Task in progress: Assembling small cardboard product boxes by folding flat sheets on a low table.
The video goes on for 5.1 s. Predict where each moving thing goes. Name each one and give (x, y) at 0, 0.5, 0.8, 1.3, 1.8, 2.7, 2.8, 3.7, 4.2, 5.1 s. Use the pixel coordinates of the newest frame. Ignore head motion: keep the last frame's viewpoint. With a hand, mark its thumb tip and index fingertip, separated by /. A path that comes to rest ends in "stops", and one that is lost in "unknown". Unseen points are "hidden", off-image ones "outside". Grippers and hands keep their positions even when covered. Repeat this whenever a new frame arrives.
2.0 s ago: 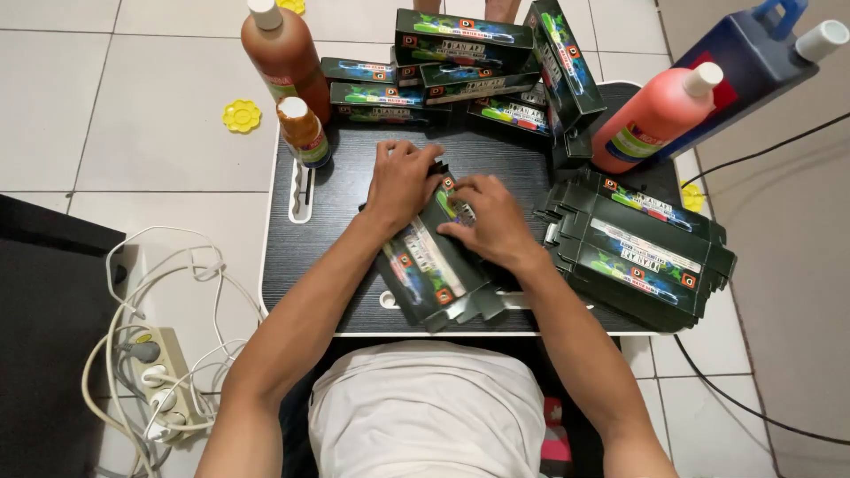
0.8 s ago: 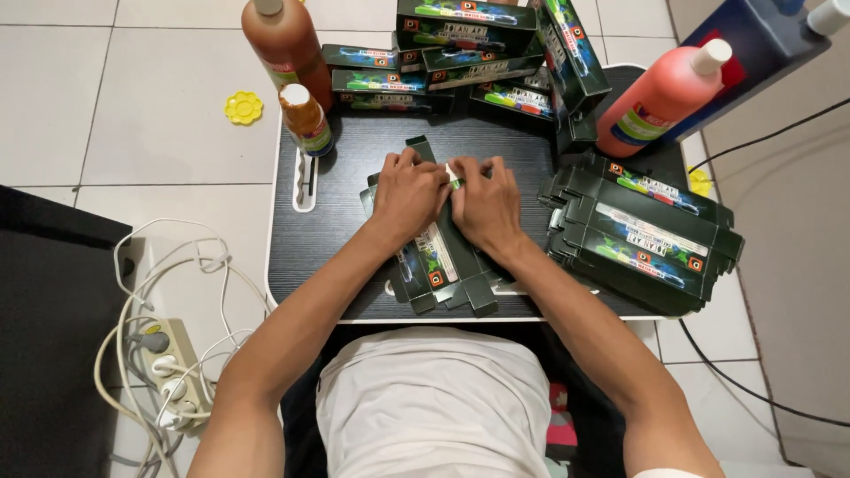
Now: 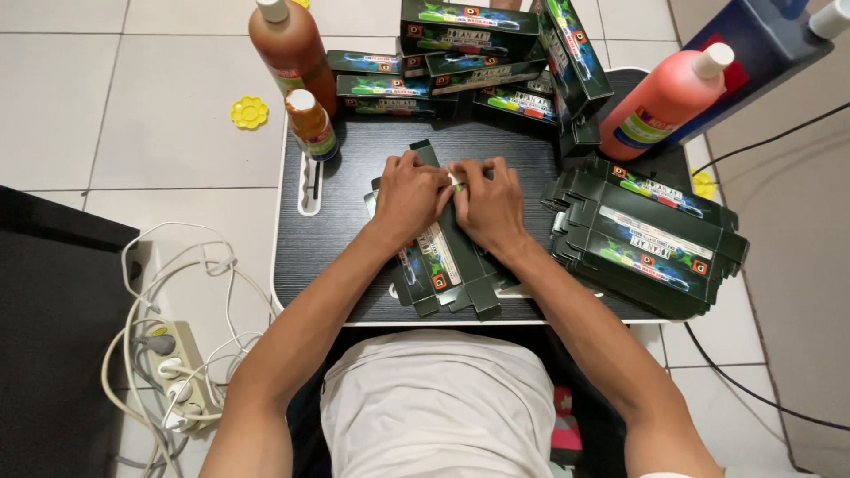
left hand: (450, 189)/(447, 188) (440, 168)/(429, 148) (435, 170)/(420, 134) (425, 164)/(420, 123) (448, 194)/(457, 176) (446, 202)/(434, 179) (444, 201)/(434, 180) (445, 202)/(426, 184) (442, 200)/(428, 184) (430, 203)/(418, 177)
right hand: (466, 187)/(458, 168) (464, 181)/(465, 161) (454, 187)/(455, 174) (457, 184)/(454, 168) (463, 182)/(459, 166) (454, 189)/(442, 170) (454, 191)/(440, 173) (449, 190)/(441, 172) (448, 187)/(442, 172) (455, 200)/(443, 183)

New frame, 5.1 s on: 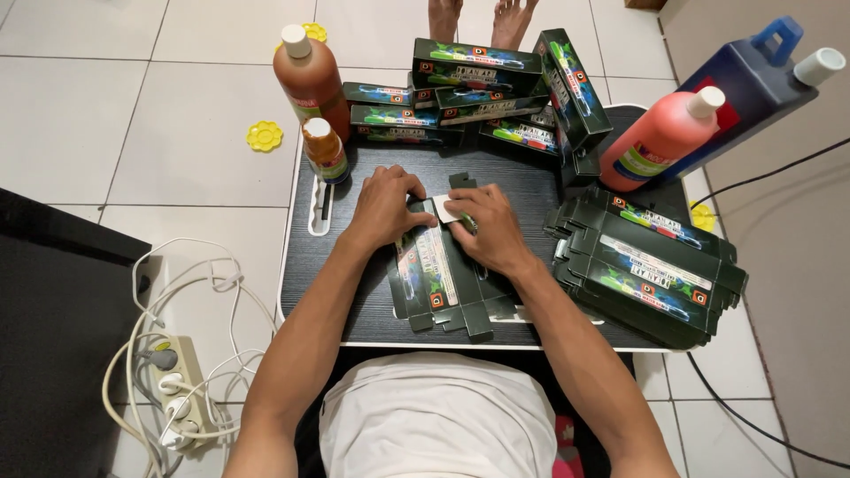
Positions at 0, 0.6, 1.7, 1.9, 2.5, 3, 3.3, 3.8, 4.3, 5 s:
dark green printed cardboard box blank: (445, 262) (458, 264) (458, 251) (459, 253) (462, 250) (460, 247) (462, 248) stops
left hand: (432, 226)/(422, 201) (452, 215)/(457, 201) (437, 207)/(432, 163) (436, 209)/(443, 178) (442, 221)/(437, 217) (438, 215)/(424, 214) (438, 215)/(424, 214) (440, 213)/(429, 208) stops
right hand: (456, 224)/(445, 207) (485, 179)/(482, 173) (465, 212)/(482, 183) (465, 215)/(467, 197) (457, 213)/(443, 190) (452, 216)/(436, 195) (456, 213)/(447, 196) (453, 213)/(440, 194) (455, 213)/(443, 191) (461, 211)/(451, 192)

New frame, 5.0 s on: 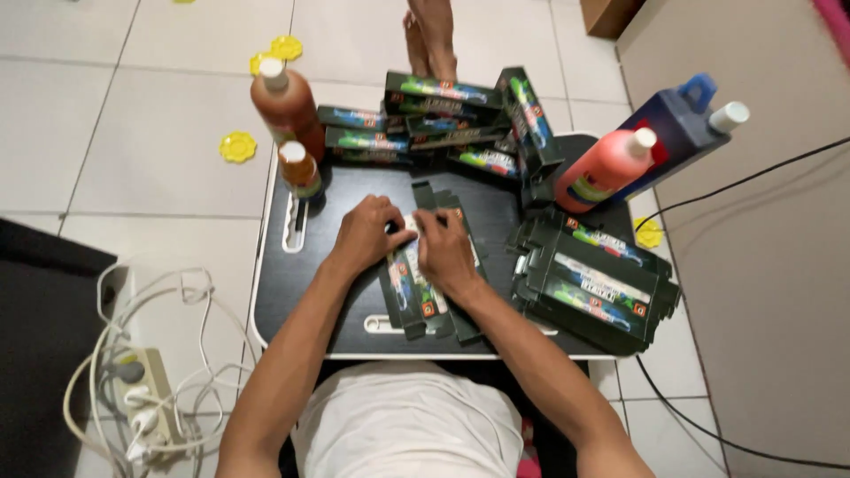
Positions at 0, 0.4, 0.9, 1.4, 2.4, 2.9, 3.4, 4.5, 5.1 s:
dark green printed cardboard box blank: (432, 266) (428, 270) (433, 268) (431, 267) (421, 280) (419, 299) (422, 295) (439, 275) (433, 273)
left hand: (410, 236)/(396, 230) (405, 224)/(395, 208) (398, 224)/(387, 211) (397, 220)/(376, 208) (394, 233)/(380, 204) (391, 256)/(388, 213) (408, 234)/(399, 202) (408, 234)/(404, 225) (396, 210)/(398, 216)
right hand: (426, 233)/(415, 215) (426, 233)/(420, 220) (414, 239)/(408, 219) (411, 237)/(411, 219) (429, 238)/(448, 198) (417, 257)/(432, 211) (430, 240)/(443, 200) (454, 217)/(462, 191) (457, 216)/(465, 192)

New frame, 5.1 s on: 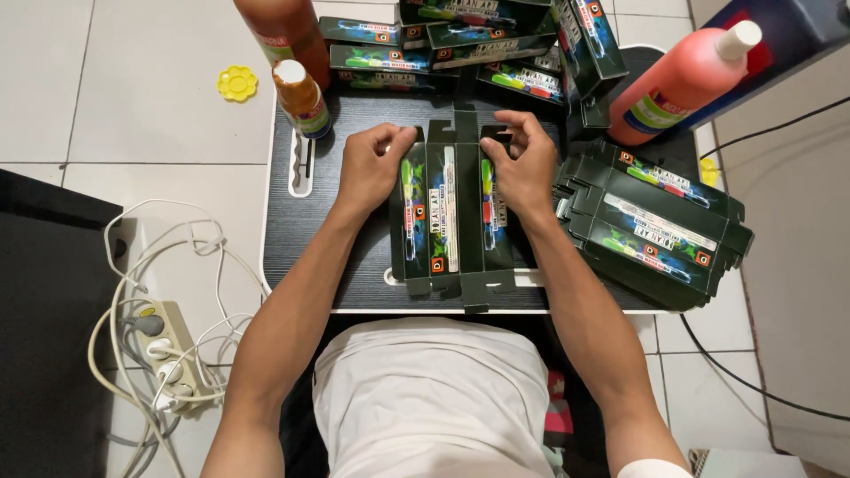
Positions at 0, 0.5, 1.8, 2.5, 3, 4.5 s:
left hand: (415, 134)/(418, 141) (416, 156)/(422, 136) (446, 188)/(427, 169) (419, 174)/(393, 173) (438, 185)/(423, 162) (423, 178)/(426, 166)
right hand: (486, 143)/(497, 112) (498, 142)/(514, 101) (463, 182)/(467, 162) (477, 168)/(483, 160) (452, 181)/(453, 159) (470, 176)/(468, 160)

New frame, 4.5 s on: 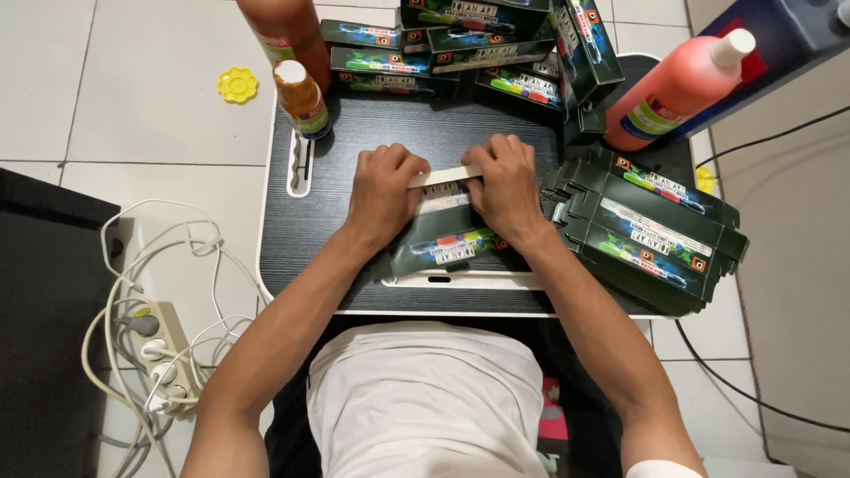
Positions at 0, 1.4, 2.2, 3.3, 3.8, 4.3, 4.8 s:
dark green printed cardboard box blank: (446, 216) (445, 211) (443, 208) (440, 205) (442, 199) stops
left hand: (422, 181)/(425, 170) (428, 196)/(399, 155) (441, 190)/(403, 157) (411, 182)/(400, 170) (401, 174)/(413, 175) (444, 219)/(418, 203) (437, 219)/(432, 185)
right hand: (470, 180)/(467, 164) (465, 194)/(482, 178) (452, 186)/(480, 164) (465, 195)/(483, 163) (487, 174)/(482, 167) (461, 216)/(472, 198) (457, 219)/(454, 188)

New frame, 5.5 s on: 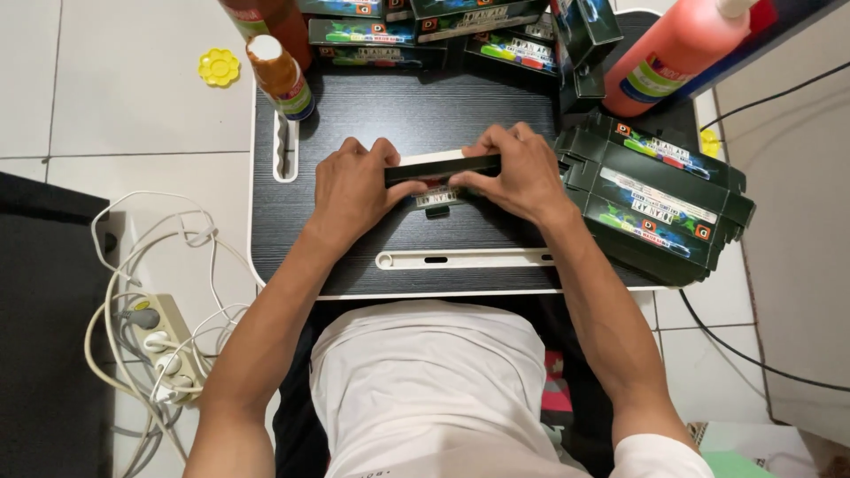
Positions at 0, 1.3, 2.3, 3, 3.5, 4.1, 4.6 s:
dark green printed cardboard box blank: (436, 177) (427, 161) (416, 145) (417, 141) (414, 139) (417, 142) (430, 119)
left hand: (424, 189)/(392, 166) (406, 168)/(372, 129) (449, 190)/(435, 183) (437, 183)/(416, 136) (405, 191)/(343, 129) (389, 199)/(334, 127) (407, 161)/(400, 131)
right hand: (456, 182)/(481, 159) (475, 136)/(514, 86) (461, 185)/(459, 171) (438, 169)/(459, 147) (450, 172)/(476, 129) (468, 174)/(488, 134) (496, 119)/(554, 68)

